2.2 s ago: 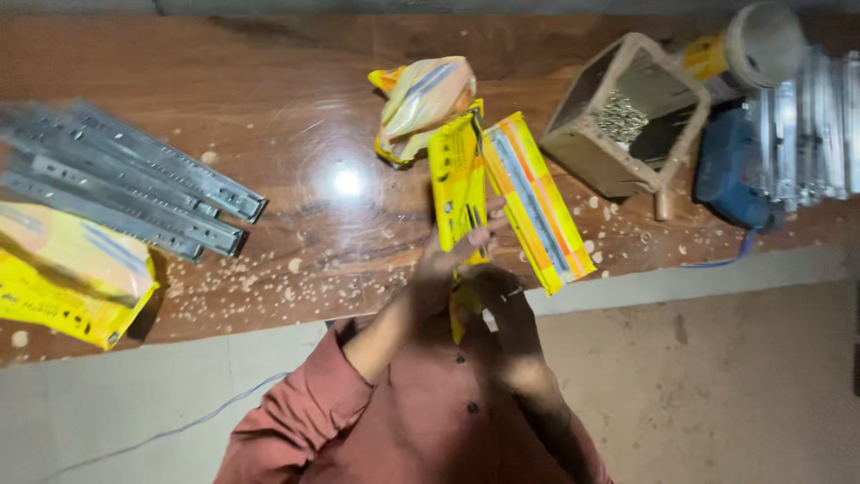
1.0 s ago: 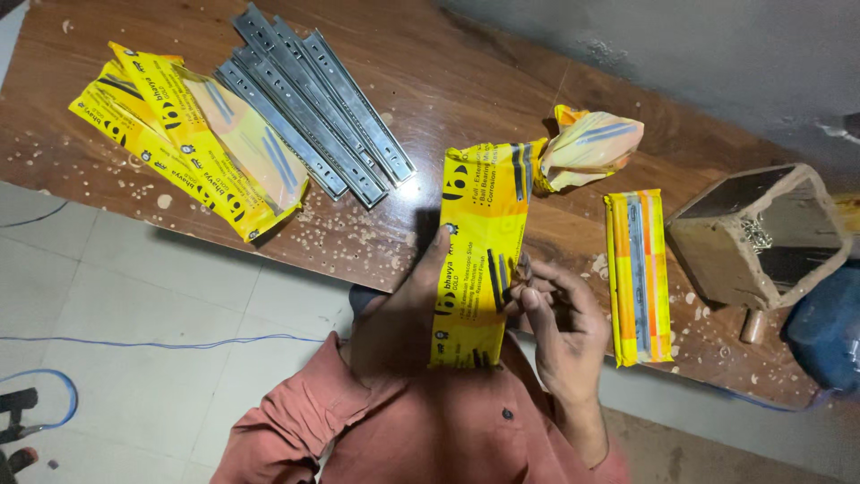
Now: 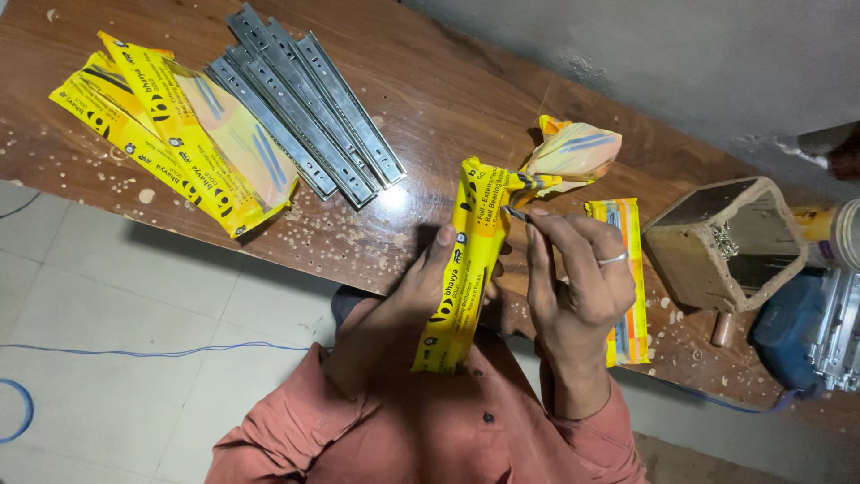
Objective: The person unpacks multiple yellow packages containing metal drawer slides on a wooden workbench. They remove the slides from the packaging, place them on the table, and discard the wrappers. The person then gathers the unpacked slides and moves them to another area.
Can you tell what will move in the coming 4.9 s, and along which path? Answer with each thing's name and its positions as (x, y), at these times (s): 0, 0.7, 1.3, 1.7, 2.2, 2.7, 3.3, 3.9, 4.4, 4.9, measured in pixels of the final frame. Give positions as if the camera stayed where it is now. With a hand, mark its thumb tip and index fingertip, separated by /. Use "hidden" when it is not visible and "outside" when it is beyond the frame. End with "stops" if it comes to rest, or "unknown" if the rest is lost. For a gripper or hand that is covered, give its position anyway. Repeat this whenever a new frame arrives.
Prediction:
yellow drawer slide package: (465, 266) (476, 266) (450, 255) (463, 259) (462, 255) (439, 247) (418, 246) (418, 247) (434, 231) (458, 200)
small metal drill bit: (519, 215) (531, 234) (467, 259) (516, 184) (499, 200) (446, 293) hidden hidden hidden hidden
left hand: (440, 232)/(497, 247) (493, 253)/(493, 235) (450, 227)/(466, 228) (465, 235)/(482, 219) (465, 222)/(477, 225) (440, 210)/(455, 213) (407, 198)/(433, 205) (403, 207)/(430, 229) (445, 233)/(443, 227) (477, 209)/(480, 195)
right hand: (534, 230)/(542, 215) (548, 252)/(552, 239) (483, 300)/(471, 268) (528, 215)/(530, 196) (522, 225)/(516, 204) (454, 327)/(457, 297) (435, 330)/(431, 292) (443, 305)/(432, 281) (481, 249)/(464, 241) (489, 226)/(476, 209)

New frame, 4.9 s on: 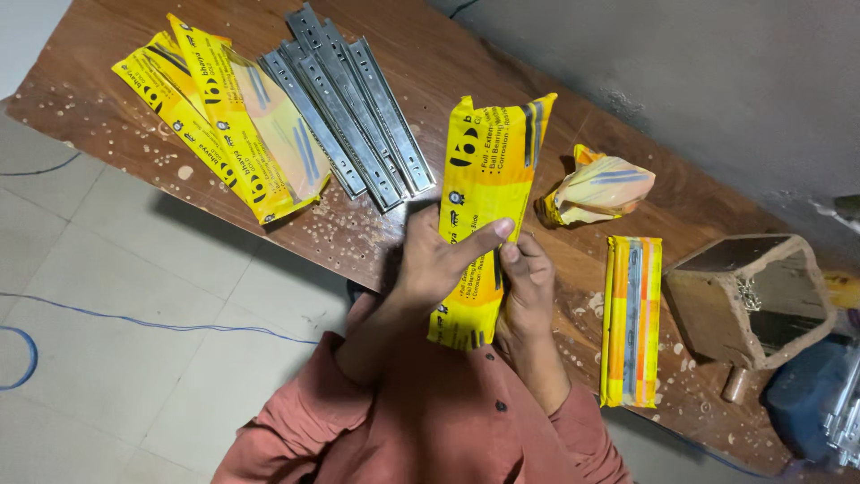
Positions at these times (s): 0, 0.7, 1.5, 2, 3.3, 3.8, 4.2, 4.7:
yellow drawer slide package: (484, 219) (472, 276) (452, 262) (445, 258) (492, 258) (490, 260) (487, 263) (437, 259)
small metal drill bit: hidden hidden (486, 210) hidden (547, 222) (546, 213) (529, 222) hidden
left hand: (503, 231)/(507, 218) (432, 242)/(507, 248) (437, 232)/(464, 258) (427, 224)/(465, 238) (480, 234)/(506, 256) (483, 235)/(503, 252) (477, 241)/(500, 254) (425, 220)/(440, 219)
right hand: (510, 249)/(499, 230) (516, 307)/(536, 296) (511, 228)/(508, 211) (489, 277)/(482, 256) (564, 231)/(566, 209) (550, 245)/(560, 220) (538, 263)/(540, 230) (476, 362)/(469, 326)

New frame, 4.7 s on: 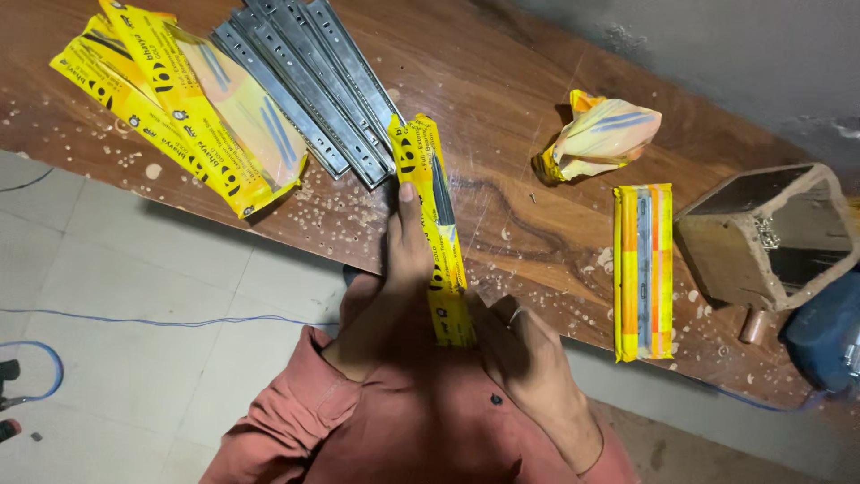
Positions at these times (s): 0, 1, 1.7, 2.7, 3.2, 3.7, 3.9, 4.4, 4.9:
yellow drawer slide package: (434, 231) (400, 215) (454, 230) (484, 242) (489, 239) (503, 238) (504, 241) (489, 242) (492, 235)
left hand: (416, 192)/(432, 188) (349, 175)/(376, 148) (446, 277)/(439, 225) (490, 273)/(467, 260) (498, 288)/(479, 256) (509, 286)/(493, 245) (508, 289)/(494, 244) (490, 299)/(501, 244) (507, 243)/(489, 214)
right hand: (485, 335)/(473, 301) (566, 262)/(572, 247) (465, 289)/(493, 249) (489, 281)/(490, 273) (489, 273)/(513, 246) (513, 265)/(543, 231) (507, 265)/(544, 228) (517, 272)/(546, 220) (491, 274)/(554, 209)

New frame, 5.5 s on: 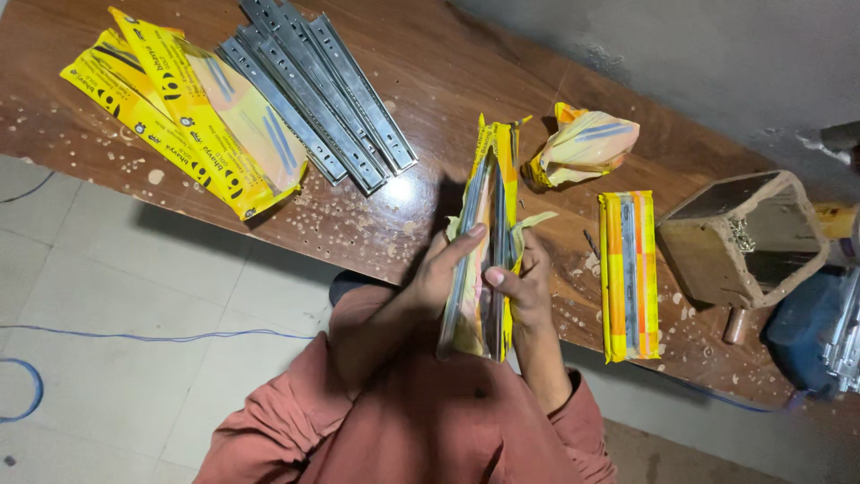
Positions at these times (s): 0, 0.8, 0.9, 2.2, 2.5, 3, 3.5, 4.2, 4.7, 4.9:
yellow drawer slide package: (486, 242) (441, 225) (442, 225) (337, 156) (285, 205) (334, 222) (319, 215) (232, 138) (220, 138) (228, 153)
metal drawer slide: (501, 235) (460, 219) (460, 219) (463, 224) (409, 163) (402, 93) stops
metal drawer slide: hidden hidden hidden hidden hidden (328, 212) (347, 235) (410, 203) (351, 71) (351, 71)
left hand: (474, 229)/(495, 239) (455, 206)/(448, 193) (457, 212)/(448, 194) (355, 176)/(332, 162) (254, 202)/(278, 190) (301, 230)/(323, 201) (300, 238)/(337, 221) (184, 132)/(199, 137) (196, 150)/(157, 139) (361, 195)/(348, 178)
right hand: (492, 273)/(493, 233) (503, 264)/(500, 260) (505, 265)/(502, 259) (480, 263)/(485, 251) (422, 176)/(431, 158) (403, 270)/(398, 254) (394, 286)/(402, 250) (474, 221)/(462, 222) (446, 204)/(458, 162) (543, 243)/(555, 226)

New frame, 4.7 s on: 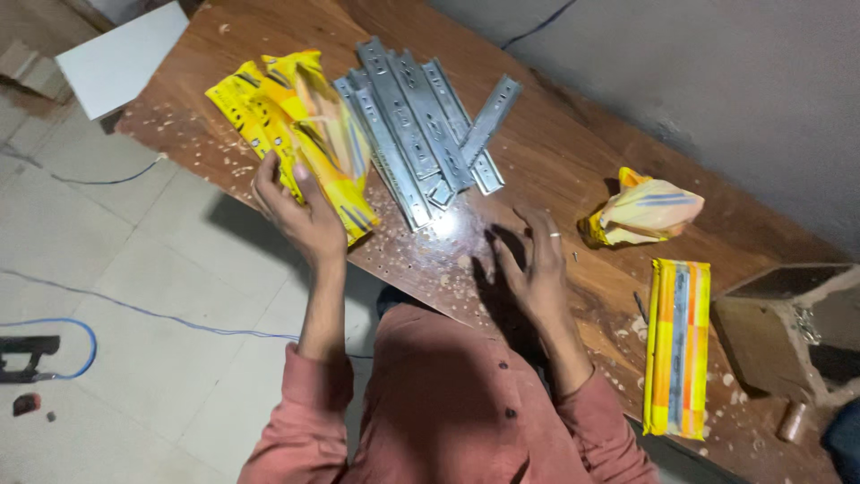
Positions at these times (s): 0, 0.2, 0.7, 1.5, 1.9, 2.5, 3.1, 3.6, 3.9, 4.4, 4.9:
second yellow drawer slide package: (677, 350) (677, 350) (684, 333) (510, 300) (540, 286) (534, 296) (555, 305) (563, 301) (569, 300) (559, 297) (523, 236)
small metal drill bit: (641, 308) (641, 308) (641, 308) (632, 308) (628, 308) (562, 270) (602, 268) (616, 263) (618, 260) (590, 282) (596, 277)
left hand: (301, 169)/(272, 156) (430, 228)/(422, 211) (615, 339)/(613, 327) (509, 289)/(497, 269) (546, 301)/(513, 281) (513, 263)/(540, 273) (548, 271)/(573, 286) (556, 272)/(568, 290) (565, 273)/(568, 295) (555, 266)/(559, 283) (499, 198)/(523, 227)
right hand: (503, 248)/(521, 211) (591, 300)/(606, 286) (656, 377)/(701, 374) (630, 309)/(635, 300) (636, 308)/(633, 297) (571, 275)/(566, 267) (607, 282)/(612, 272) (621, 274)/(628, 262) (622, 276)/(630, 264) (588, 300)/(591, 287) (565, 369)/(562, 358)

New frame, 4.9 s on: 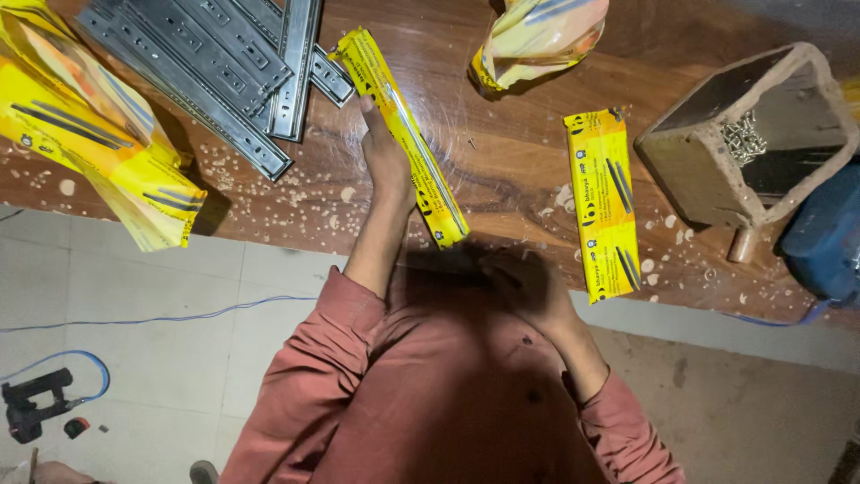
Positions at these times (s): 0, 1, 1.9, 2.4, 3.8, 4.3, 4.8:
second yellow drawer slide package: (403, 138) (453, 151) (386, 176) (412, 205) (216, 312) (198, 309) (257, 199)
small metal drill bit: (369, 173) (152, 115) stops
metal drawer slide: hidden hidden (419, 186) (434, 210) (164, 52) stops
left hand: (358, 100)/(408, 125) (489, 167)/(464, 142) (437, 192)/(383, 164) (410, 201)/(405, 167) (166, 327)/(184, 290) (149, 319)/(174, 290) (211, 216)/(242, 175)
right hand: (493, 268)/(487, 258) (526, 191)/(510, 188) (500, 199)/(494, 195) (499, 224)/(491, 224) (368, 102)/(368, 83) (480, 42)/(478, 18) (385, 210)/(380, 199)

